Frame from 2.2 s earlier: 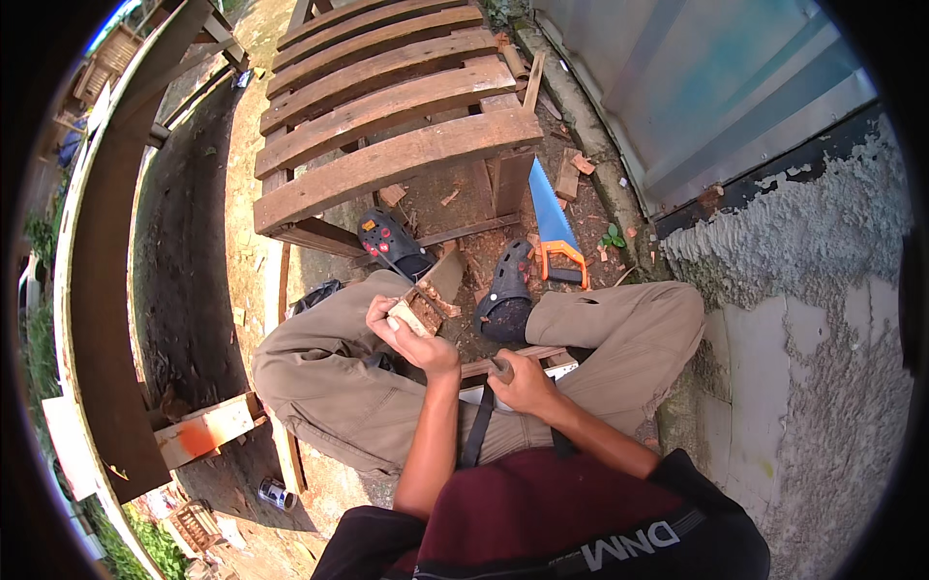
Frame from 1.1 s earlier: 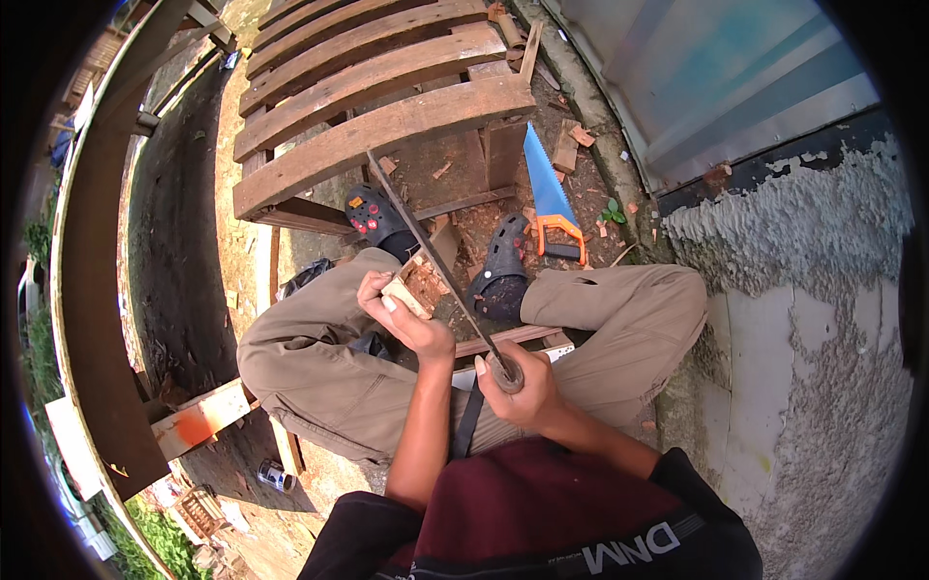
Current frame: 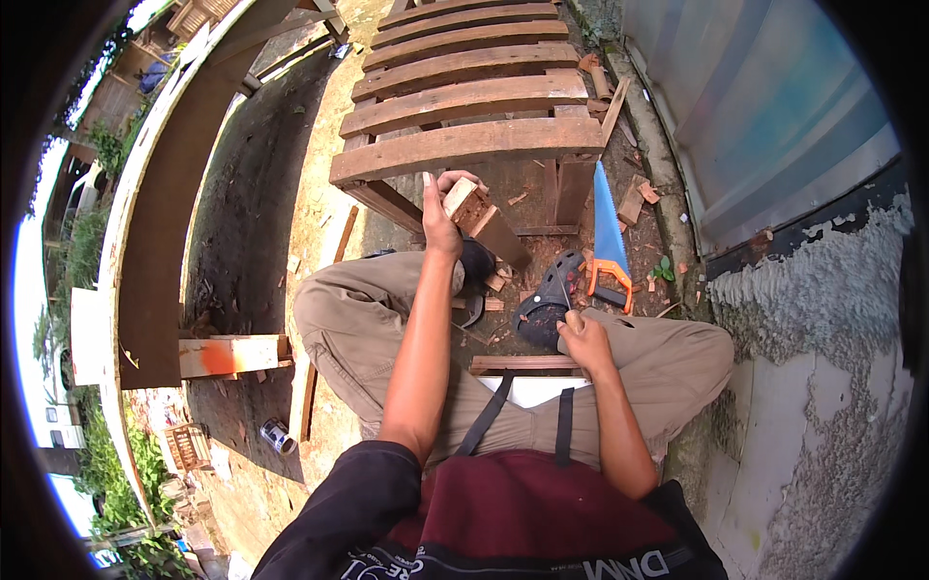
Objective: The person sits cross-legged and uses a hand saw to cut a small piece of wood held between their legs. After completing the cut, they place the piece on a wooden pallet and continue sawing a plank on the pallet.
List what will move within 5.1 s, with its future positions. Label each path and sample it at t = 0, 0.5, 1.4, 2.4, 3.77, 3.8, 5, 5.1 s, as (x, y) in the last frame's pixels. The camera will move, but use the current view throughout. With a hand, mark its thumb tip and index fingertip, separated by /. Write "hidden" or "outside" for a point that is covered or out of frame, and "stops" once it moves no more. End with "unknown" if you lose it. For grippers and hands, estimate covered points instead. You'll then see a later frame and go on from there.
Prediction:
notched wooden plank: (489, 228) (489, 220) (525, 211) outside (439, 13) (440, 12) (526, 26) (542, 40)
long knife with wooden handle: (565, 297) (567, 298) hidden (559, 180) hidden hidden hidden hidden
left hand: (426, 175)/(472, 179) (420, 176)/(457, 161) (388, 88)/(518, 104) (365, 42)/(355, 53) (396, 59)/(380, 72) (395, 59)/(380, 72) (385, 58)/(363, 86) (385, 63)/(365, 94)
right hand: (558, 324)/(570, 329) (564, 327)/(574, 334) (602, 274)/(626, 249) outside (481, 2)/(458, 3) (480, 3)/(457, 4) (546, 9)/(522, 41) (564, 25)/(532, 57)

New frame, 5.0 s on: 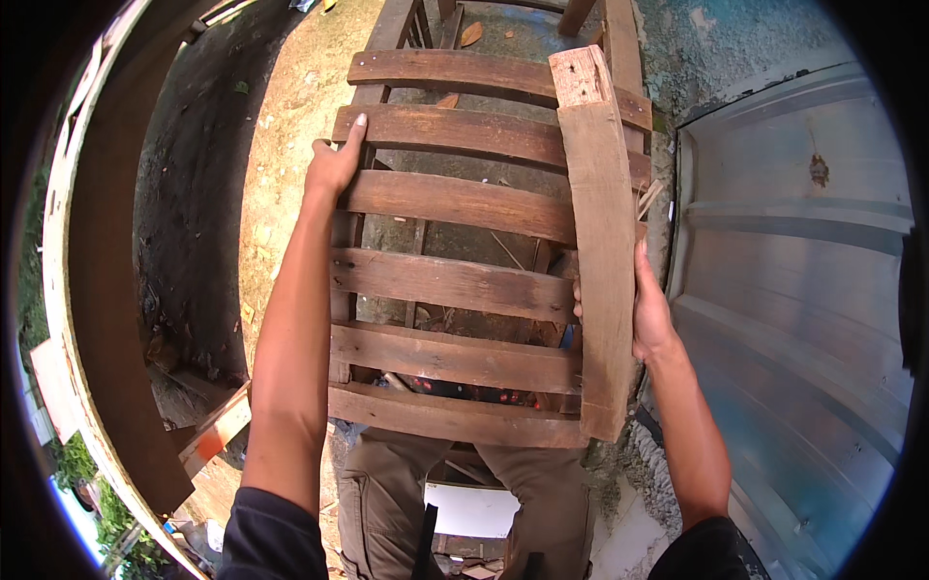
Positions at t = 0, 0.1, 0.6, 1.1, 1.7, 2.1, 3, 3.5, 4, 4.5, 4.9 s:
notched wooden plank: (602, 239) (609, 268) (636, 336) (564, 472) (518, 469) (560, 444) (483, 373) (485, 377) (489, 370) (491, 357) (500, 357)
long knife with wooden handle: hidden hidden hidden hidden (589, 409) (585, 389) stops
hand saw with orange handle: (569, 335) (569, 335) (569, 335) (569, 335) (569, 335) (566, 341) (622, 477) (638, 471) (593, 452) (590, 461) (646, 378)
left hand: (364, 128)/(327, 150) (362, 137)/(329, 161) (367, 135)/(330, 136) (633, 506)/(626, 429) (547, 482)/(541, 438) (555, 464)/(564, 422) (594, 396)/(576, 352) (591, 389)/(573, 349) (581, 358)/(558, 332) (593, 355)/(567, 333) (601, 361)/(580, 338)
right hand: (648, 237)/(583, 257) (650, 271)/(582, 283) (697, 324)/(619, 314) (582, 491)/(566, 437) (593, 434)/(589, 427) (539, 395)/(550, 383) (588, 533)/(585, 527) (609, 536)/(614, 523) (563, 529)/(572, 515) (566, 524)/(560, 521) (612, 472)/(609, 479)

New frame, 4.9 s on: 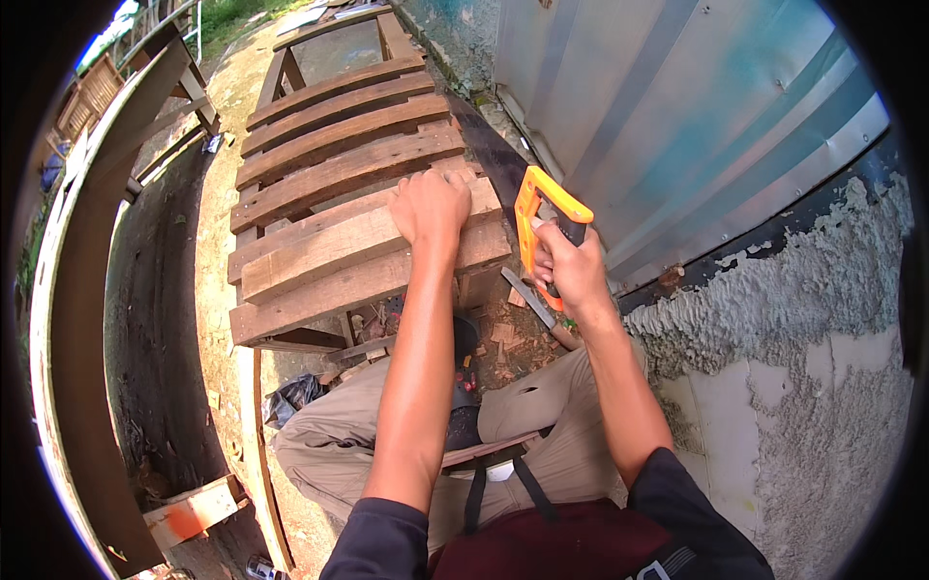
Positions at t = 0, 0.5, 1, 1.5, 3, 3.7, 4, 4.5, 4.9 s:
hand saw with orange handle: (517, 181) (543, 192) (567, 226) (586, 240) (590, 237) (538, 235) (582, 322) (524, 186) (552, 265)
left hand: (447, 174)/(432, 185) (434, 175)/(421, 192) (436, 179)/(416, 195) (434, 182)/(417, 199) (434, 177)/(412, 180) stops
right hand: (536, 235)/(549, 253) (524, 256)/(532, 278) (534, 292)/(536, 311) (545, 308)/(552, 323) (560, 272)/(559, 269) (560, 268)/(555, 257) (582, 357)/(579, 352) (528, 224)/(530, 217) (570, 299)/(565, 297)

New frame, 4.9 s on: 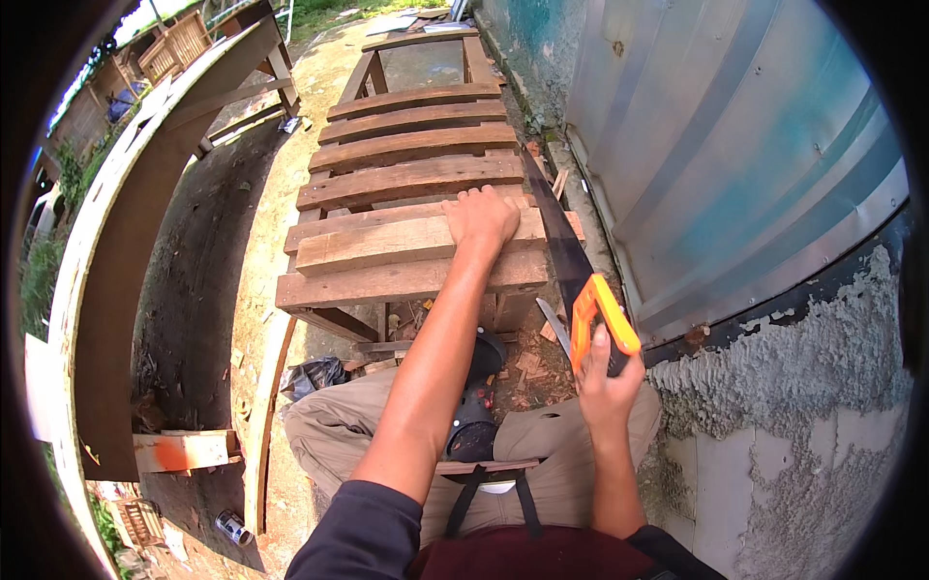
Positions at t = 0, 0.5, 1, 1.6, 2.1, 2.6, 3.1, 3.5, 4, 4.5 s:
hand saw with orange handle: (575, 273) (584, 357) (576, 330) (579, 357) (568, 265) (569, 202) (566, 248) (578, 359) (565, 298) (561, 205)
right hand: (598, 330)/(595, 328) (590, 444)/(594, 442) (584, 401)/(584, 389) (577, 429)/(588, 428) (576, 324)/(577, 323) (576, 240)/(573, 242) (569, 300)/(571, 300) (580, 422)/(585, 416) (572, 361)/(573, 360) (565, 253)/(565, 255)

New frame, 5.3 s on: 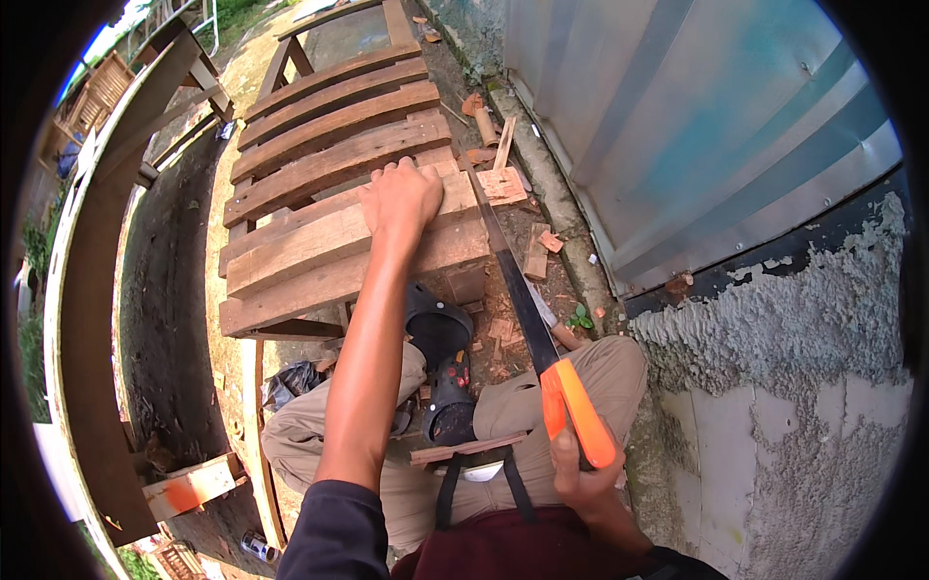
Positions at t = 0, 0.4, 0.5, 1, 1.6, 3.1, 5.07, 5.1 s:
hand saw with orange handle: (536, 333) (488, 158) (503, 250) (496, 139) (550, 299) (539, 327) (501, 227) (503, 188)
left hand: (424, 170)/(406, 170) (425, 162)/(408, 160) (423, 165)/(407, 164) (432, 158)/(412, 159) (444, 173)/(428, 175) (446, 167)/(426, 178) (439, 170)/(419, 176) (445, 166)/(424, 171)
right hand: (548, 422)/(555, 414) (490, 215)/(500, 217) (517, 321)/(526, 321) (498, 205)/(509, 192) (537, 380)/(534, 379) (548, 420)/(551, 437) (517, 341)/(526, 369) (510, 295)/(519, 325)

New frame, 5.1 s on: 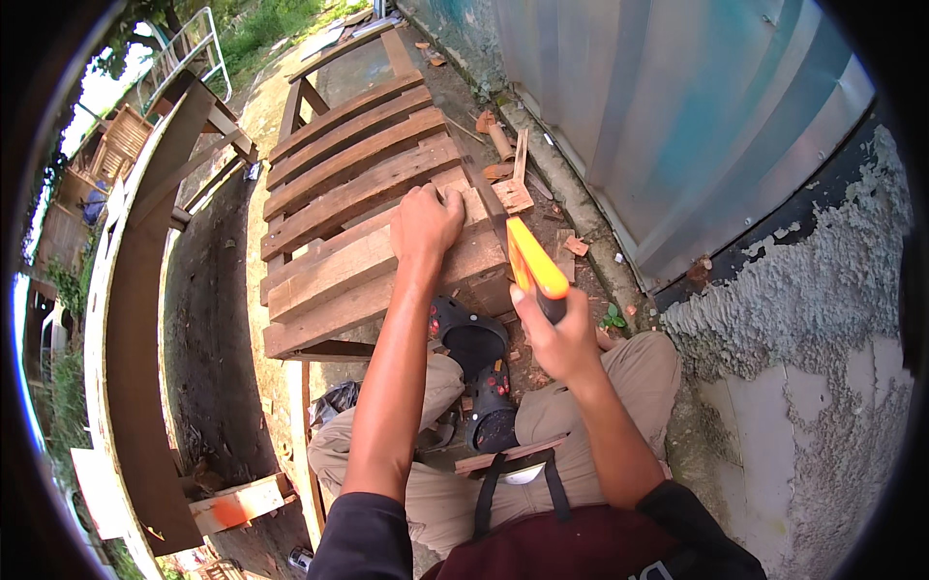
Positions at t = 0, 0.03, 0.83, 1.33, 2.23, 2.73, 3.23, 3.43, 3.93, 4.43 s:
hand saw with orange handle: (508, 232) (504, 195) (506, 227) (488, 170) (566, 280) (582, 343) (619, 385) (613, 399) (621, 357) (597, 353)
left hand: (451, 186)/(435, 194) (455, 182)/(438, 188) (453, 182)/(437, 192) (460, 179)/(442, 187) (451, 177)/(440, 185) (471, 220)/(429, 187) (528, 203)/(509, 169) (532, 194)/(516, 180) (446, 170)/(453, 180) (434, 178)/(412, 179)
right hand: (534, 336)/(546, 362) (523, 294)/(535, 321) (522, 297)/(532, 323) (502, 233)/(516, 261) (575, 360)/(581, 355) (590, 430)/(596, 401) (611, 509)/(622, 454) (607, 515)/(617, 472) (617, 446)/(619, 415) (604, 434)/(607, 398)

